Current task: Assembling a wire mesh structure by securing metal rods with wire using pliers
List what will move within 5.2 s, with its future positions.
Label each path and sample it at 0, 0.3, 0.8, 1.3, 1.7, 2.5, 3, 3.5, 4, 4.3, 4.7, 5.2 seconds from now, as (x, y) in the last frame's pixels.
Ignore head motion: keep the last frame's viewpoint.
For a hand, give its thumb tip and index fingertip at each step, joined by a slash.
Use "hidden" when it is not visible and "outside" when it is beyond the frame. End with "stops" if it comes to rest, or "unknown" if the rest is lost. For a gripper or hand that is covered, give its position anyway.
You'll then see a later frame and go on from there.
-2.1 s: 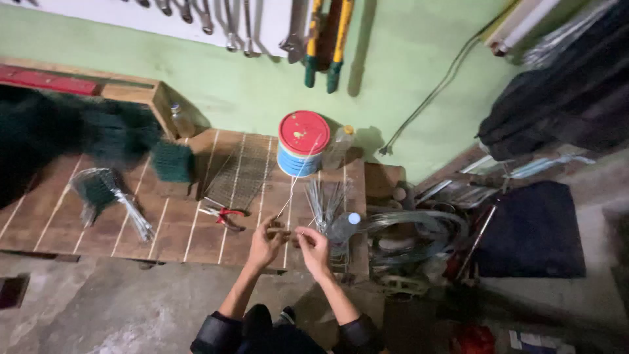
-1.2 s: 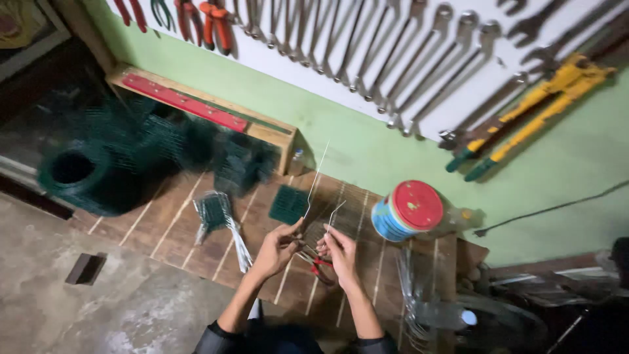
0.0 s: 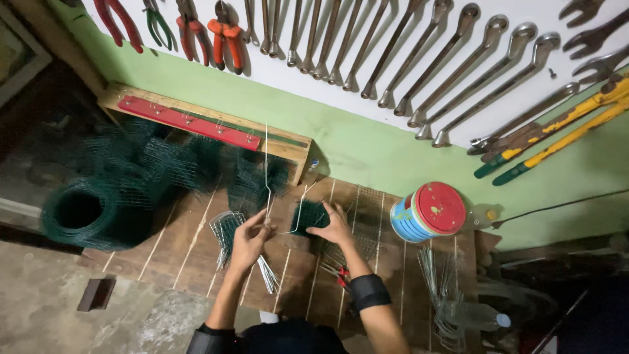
bent metal rod frame: (280, 218) (277, 209) (285, 209) (294, 204) (320, 196) (342, 203) (342, 199) (341, 199) (339, 200) (337, 201) (338, 206) (340, 206)
small green wire mesh square: (311, 215) (310, 206) (319, 207) (342, 161) (348, 183) (349, 187) (344, 187) stops
left hand: (269, 226)/(268, 209) (265, 218)/(264, 202) (271, 216)/(271, 203) (280, 212)/(280, 195) (302, 200)/(304, 180) (321, 207)/(326, 188) (332, 216)/(321, 186) (338, 219)/(330, 186) (339, 223)/(326, 185) (336, 223)/(322, 183) (334, 231)/(327, 186) (335, 233)/(332, 186)
right hand: (308, 231)/(325, 200) (312, 217)/(328, 193) (332, 204)/(335, 193) (366, 189)/(363, 184) (345, 207)/(360, 192) (359, 207)/(371, 194) (352, 208)/(363, 199) (346, 210)/(362, 195) (365, 206)/(365, 197) (365, 205)/(362, 196) (365, 215)/(362, 208) (366, 218)/(362, 204)

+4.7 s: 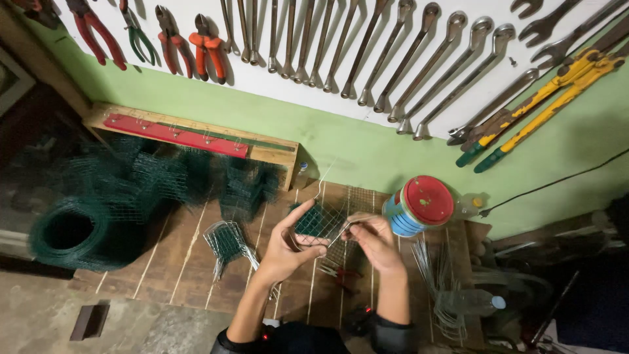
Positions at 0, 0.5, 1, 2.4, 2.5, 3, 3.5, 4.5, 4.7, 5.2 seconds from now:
bent metal rod frame: (325, 222) (328, 224) (327, 225) (330, 227) (333, 227) (342, 236) (341, 231) (340, 223) stops
small green wire mesh square: (320, 223) (323, 225) (323, 225) (325, 229) (329, 230) (338, 235) (339, 228) stops
left hand: (322, 250)/(313, 202) (323, 252)/(318, 203) (325, 252)/(318, 203) (327, 254)/(318, 210) (333, 255)/(323, 211) (343, 252)/(332, 214) (331, 232)/(324, 215) (337, 245)/(325, 214) stops
right hand: (354, 229)/(351, 222) (355, 235)/(350, 221) (359, 232)/(353, 224) (353, 228)/(368, 224) (356, 228)/(371, 223) (366, 230)/(382, 226) (366, 225)/(375, 208) (360, 231)/(368, 222) stops

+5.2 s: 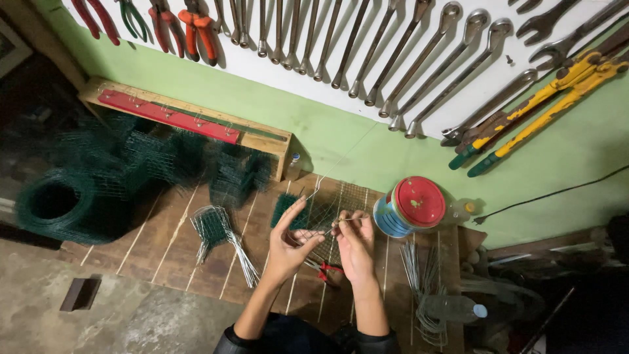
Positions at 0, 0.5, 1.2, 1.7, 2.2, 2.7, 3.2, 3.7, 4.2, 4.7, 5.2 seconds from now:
bent metal rod frame: (321, 214) (310, 206) (300, 202) (299, 203) (296, 206) (296, 206) (292, 210) (296, 216) (291, 205) (293, 209) (294, 209)
small green wire mesh square: (317, 215) (303, 210) (293, 205) (292, 206) (290, 210) (291, 210) (285, 214) (290, 216) (283, 209) (289, 214) (290, 214)
red-handled needle-nose pliers: (323, 270) (323, 270) (330, 269) (332, 232) (320, 222) (315, 223) (313, 225) (319, 227) (316, 218) (308, 231) (309, 231)
left hand: (319, 238)/(305, 201) (307, 230)/(290, 195) (298, 225)/(281, 190) (296, 227)/(280, 193) (293, 229)/(277, 195) (293, 230)/(279, 202) (289, 232)/(273, 194) (286, 237)/(283, 197) (285, 227)/(272, 193) (287, 228)/(286, 212) (285, 227)/(287, 215)
right hand: (343, 224)/(353, 217) (327, 248)/(327, 237) (325, 277)/(331, 273) (334, 237)/(328, 238) (323, 229)/(318, 226) (318, 231)/(314, 227) (317, 230)/(316, 228) (321, 230)/(327, 218) (318, 227)/(319, 229) (320, 230)/(308, 231) (324, 226)/(310, 230)

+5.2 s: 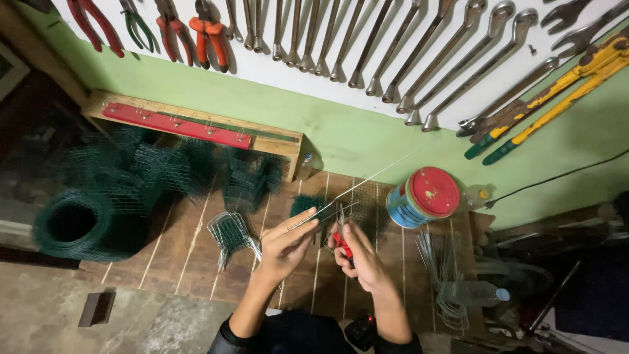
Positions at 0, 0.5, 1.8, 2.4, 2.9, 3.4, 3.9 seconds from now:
bent metal rod frame: (320, 213) (319, 212) (314, 212) (316, 217) (315, 214) (335, 218) (343, 219)
small green wire mesh square: (316, 218) (316, 217) (309, 216) (312, 219) (310, 217) (329, 220) (338, 221)
red-handled needle-nose pliers: (340, 235) (341, 234) (346, 225) (349, 228) (358, 230) (363, 234) (369, 233)
left hand: (312, 232)/(315, 220) (315, 230)/(313, 215) (316, 234)/(297, 199) (318, 238)/(300, 198) (318, 234)/(297, 197) (334, 240)/(315, 202) (342, 242)/(325, 203)
right hand: (349, 226)/(334, 231) (347, 227)/(335, 231) (346, 230)/(349, 216) (346, 231)/(350, 217) (347, 230)/(353, 222) (364, 235)/(357, 232) (369, 235)/(366, 239)

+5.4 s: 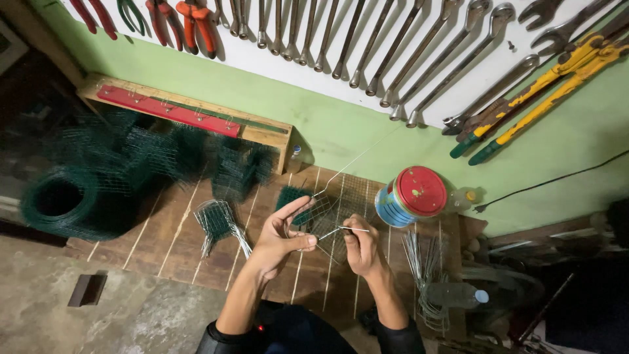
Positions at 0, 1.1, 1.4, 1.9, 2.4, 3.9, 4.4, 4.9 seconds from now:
bent metal rod frame: (321, 216) (308, 206) (312, 205) (319, 219) (313, 202) (312, 202) (310, 200) (302, 192)
small green wire mesh square: (316, 218) (303, 208) (307, 208) (319, 221) (312, 201) (312, 200) (309, 198) (301, 190)
red-handled needle-nose pliers: (349, 233) (328, 242) (329, 254) stops
left hand: (313, 240)/(308, 199) (308, 228)/(283, 191) (315, 227)/(287, 189) (303, 226)/(301, 204) (296, 220)/(288, 194) (305, 218)/(303, 199) (301, 215)/(300, 196) (294, 207)/(290, 189)
right hand: (346, 231)/(344, 226) (323, 242)/(328, 232) (331, 219)/(331, 203) (338, 198)/(330, 187) (328, 209)/(336, 193) (337, 193)/(336, 190) (337, 197)/(342, 182) (311, 214)/(314, 207)

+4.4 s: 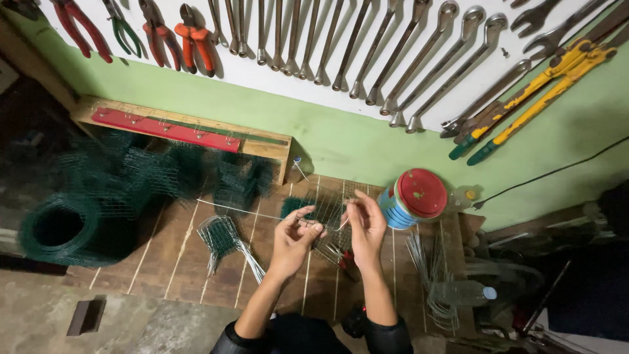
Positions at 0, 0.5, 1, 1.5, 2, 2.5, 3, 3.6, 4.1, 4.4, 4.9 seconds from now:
bent metal rod frame: (326, 211) (319, 204) (317, 203) (319, 204) (332, 206) (344, 211) (352, 215) (338, 211) (339, 209) stops
small green wire mesh square: (325, 209) (318, 202) (316, 201) (319, 201) (333, 203) (344, 208) (352, 212) (339, 209) (340, 207) stops
red-handled needle-nose pliers: (343, 259) (343, 259) (343, 259) (343, 259) (343, 259) (343, 259) (343, 259) (343, 259) (343, 259) (351, 260) (377, 251)
left hand: (319, 226)/(316, 207) (312, 220)/(306, 202) (312, 221)/(303, 202) (317, 222)/(308, 204) (331, 226)/(321, 210) (343, 230)/(334, 214) (356, 234)/(342, 215) (346, 230)/(331, 212) (348, 226)/(328, 202) stops
right hand: (352, 206)/(356, 191) (331, 226)/(333, 219) (332, 226)/(330, 220) (332, 225)/(349, 215) (347, 229)/(367, 220) (358, 233)/(372, 221) (365, 237)/(380, 221) (340, 245)/(350, 226) (339, 271)/(342, 253) (340, 259)/(343, 255) (374, 240)/(369, 251)

